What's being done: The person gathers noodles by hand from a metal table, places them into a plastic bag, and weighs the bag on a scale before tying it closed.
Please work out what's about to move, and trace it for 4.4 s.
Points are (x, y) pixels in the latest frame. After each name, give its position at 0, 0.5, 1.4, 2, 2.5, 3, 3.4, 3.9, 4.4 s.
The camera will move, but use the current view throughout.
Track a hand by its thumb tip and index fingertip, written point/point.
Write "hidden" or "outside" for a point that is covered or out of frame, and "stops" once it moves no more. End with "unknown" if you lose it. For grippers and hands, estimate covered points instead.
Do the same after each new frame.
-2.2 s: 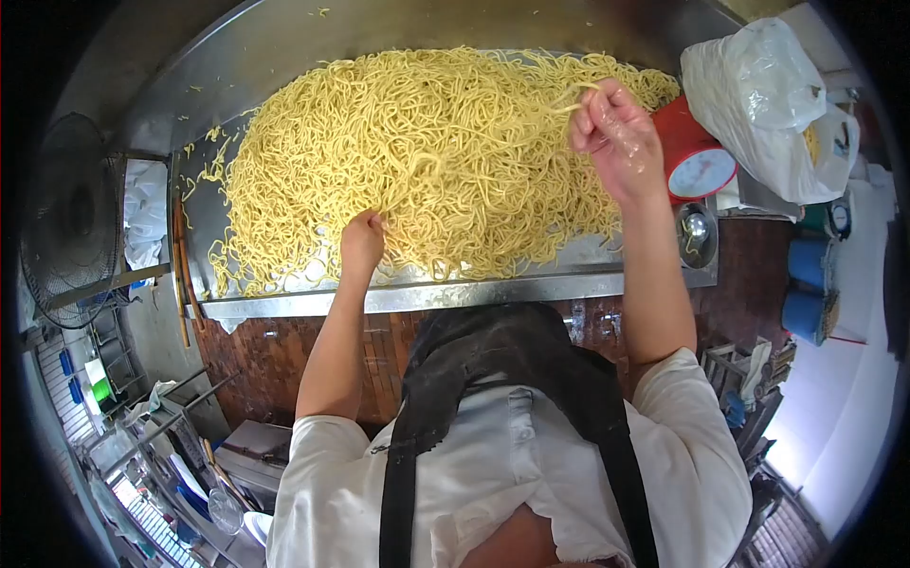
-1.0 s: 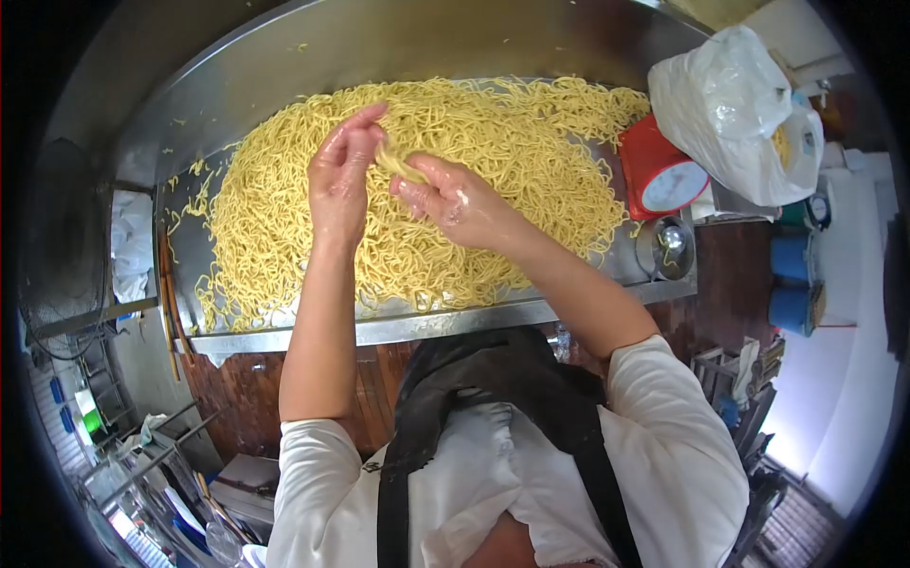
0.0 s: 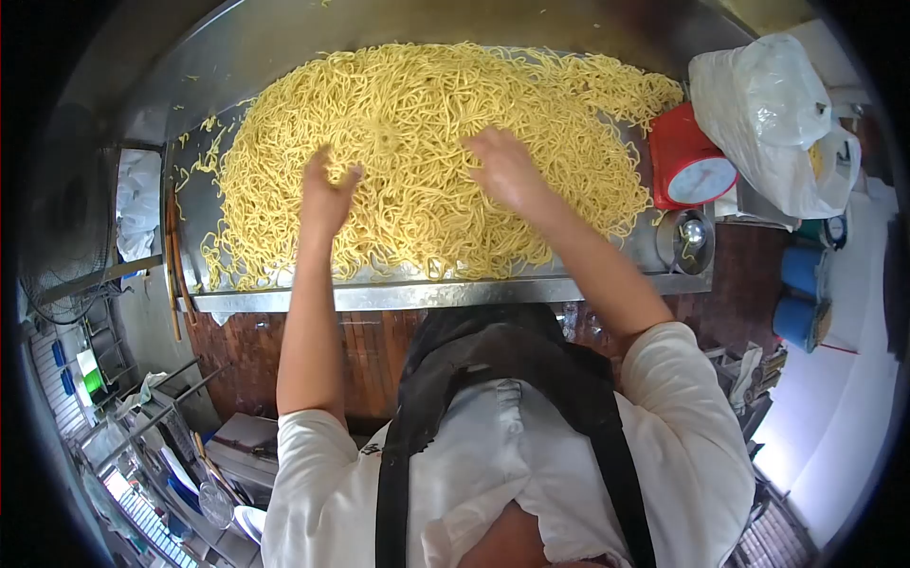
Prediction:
pile of yellow noodles: (429, 159) (415, 163) (424, 155) (435, 160) (430, 147) (450, 127) (449, 144) (446, 135) (435, 136)
left hand: (360, 167)/(326, 146) (393, 149)/(386, 125) (355, 15)/outside (451, 120)/(440, 77) (470, 199)/(452, 172) (395, 0)/outside (468, 145)/(452, 126) (468, 168)/(449, 136) (380, 46)/(366, 22)
right hand: (481, 167)/(467, 140) (504, 113)/(505, 90) (515, 172)/(521, 148) (495, 115)/(498, 94) (500, 217)/(503, 183) (542, 122)/(552, 101) (509, 157)/(515, 131) (515, 192)/(514, 163) (516, 118)/(513, 99)

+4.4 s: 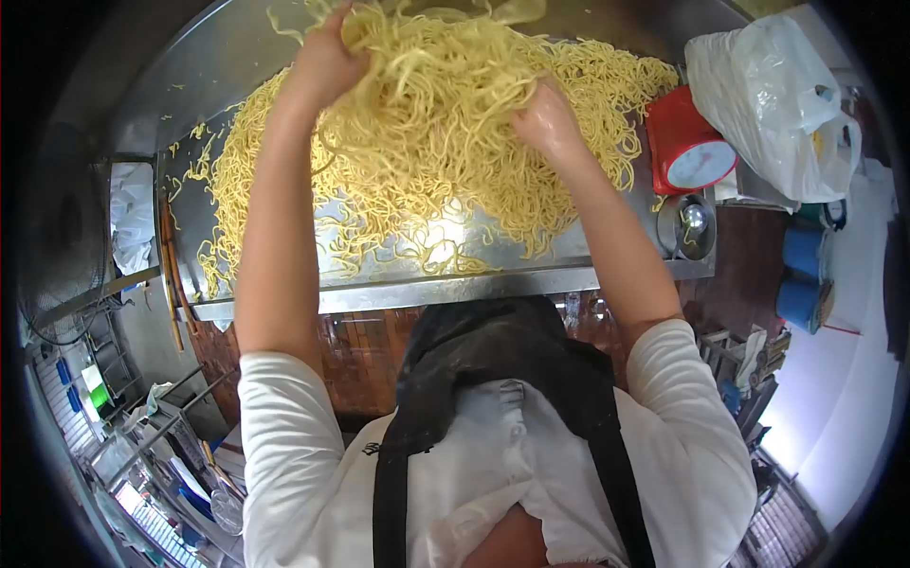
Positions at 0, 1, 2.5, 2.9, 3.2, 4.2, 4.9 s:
left hand: (366, 41)/(350, 18) (441, 146)/(442, 141) (428, 256)/(421, 250) (423, 258)/(413, 255) (413, 246)/(405, 239) (408, 229)/(403, 213) (464, 183)/(439, 148)
right hand: (510, 108)/(507, 89) (452, 129)/(444, 122) (513, 169)/(508, 156) (454, 200)/(454, 196) (488, 178)/(485, 154) (649, 24)/(666, 4) (451, 135)/(450, 106)

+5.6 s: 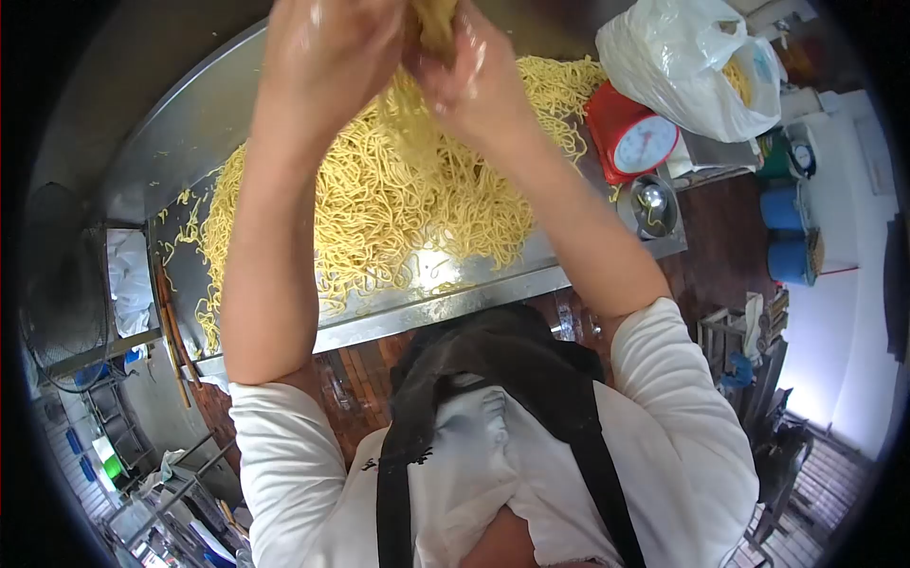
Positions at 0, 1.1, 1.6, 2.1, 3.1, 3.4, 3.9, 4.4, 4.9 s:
white plastic bag of noodles: (688, 65) (688, 65) (688, 65) (688, 65) (723, 64) (705, 69) (728, 73) (736, 79) (702, 71)
handful of yellow noodles: (424, 57) outside outside outside (770, 156) hidden (708, 47) hidden hidden
left hand: outside outside (415, 202)/(411, 210) (369, 227)/(364, 223) (763, 64)/(748, 41) (723, 0)/(720, 6) (772, 29)/outside (792, 56)/outside (773, 55)/outside
right hand: (408, 45)/(418, 0) (379, 23)/outside unknown

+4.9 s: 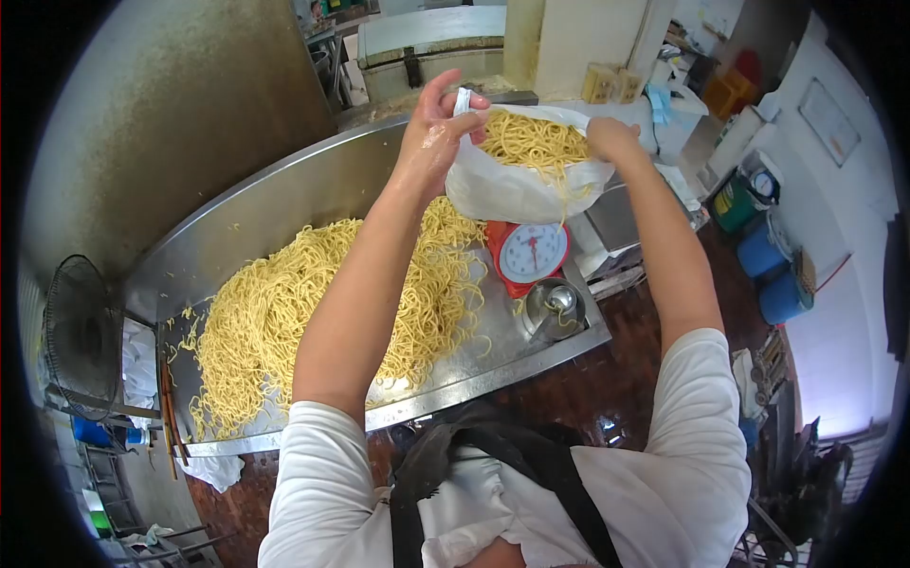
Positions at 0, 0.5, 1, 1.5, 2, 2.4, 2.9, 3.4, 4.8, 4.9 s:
white plastic bag of noodles: (529, 162) (511, 167) (521, 165) (505, 163) (329, 362) (292, 409) (297, 407) (295, 400) (311, 391) (317, 387)
left hand: (484, 117)/(457, 79) (477, 126)/(451, 96) (471, 138)/(459, 120) (394, 94)/(410, 104) (405, 171)/(400, 176) (302, 338)/(310, 346) (302, 354)/(300, 357) (295, 337)/(295, 344) (292, 352)/(296, 360) (289, 360)/(289, 371)
right hand: (590, 144)/(590, 131) (533, 204)/(550, 189) (585, 88)/(586, 65) (601, 52)/(584, 55) (294, 261)/(282, 259) (298, 329)/(298, 333) (311, 370)/(308, 364) (310, 379)/(312, 371) (300, 371)/(299, 366) (343, 359)/(348, 356)

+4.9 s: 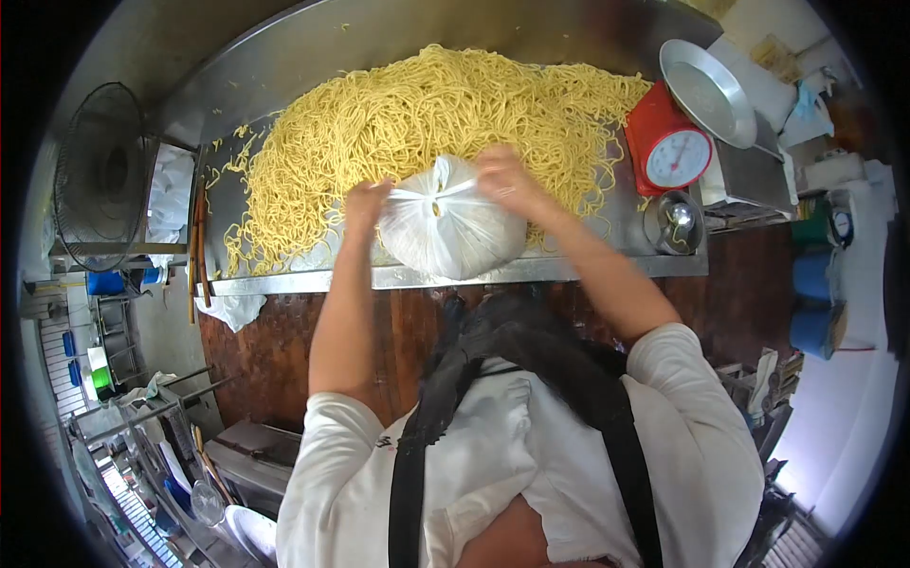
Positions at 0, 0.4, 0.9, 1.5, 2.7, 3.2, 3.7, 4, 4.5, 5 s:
white plastic bag of noodles: (449, 222) (487, 226) (544, 284) (671, 512) outside outside stops
left hand: (394, 184)/(390, 198) (448, 221)/(445, 208) (536, 247)/(517, 243) (685, 500)/(686, 494) outside outside (560, 546)/(552, 544) (505, 554)/(498, 549) (499, 515)/(489, 510) (481, 551)/(473, 557)
right hand: (478, 196)/(484, 193) (583, 241)/(578, 229) (625, 443)/(626, 440) (600, 556)/(603, 553) (608, 525)/(605, 524) (606, 534)/(603, 532) (568, 537)/(561, 534) (529, 514)/(521, 509) (626, 426)/(621, 416) (568, 459)/(560, 452)

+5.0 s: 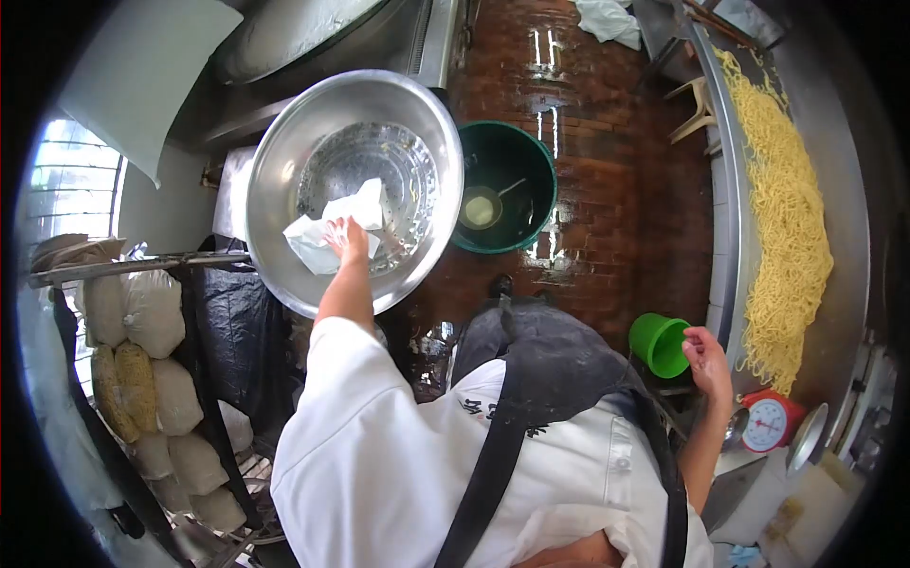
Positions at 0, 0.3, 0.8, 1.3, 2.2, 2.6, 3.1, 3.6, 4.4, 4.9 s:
empty white plastic bag: (336, 227) (336, 229) (331, 225) (384, 50) (764, 108) (781, 132) (793, 120) (798, 111) (756, 64) (746, 60)
left hand: (360, 225)/(348, 214) (325, 200)/(314, 196) (269, 210)/(270, 211) (411, 2)/(389, 10) (742, 63)/(743, 54) (795, 108)/(788, 109) (806, 91)/(803, 92) (810, 85)/(809, 80) (777, 55)/(774, 56) (768, 57)/(767, 57)
right hand: (688, 344)/(690, 334) (677, 305)/(678, 292) (704, 249)/(701, 238) (717, 195)/(711, 188) (805, 131)/(803, 124) (805, 130)/(804, 129) (806, 127)/(804, 131) (808, 105)/(809, 110) (808, 128)/(807, 135) (822, 133)/(819, 135)

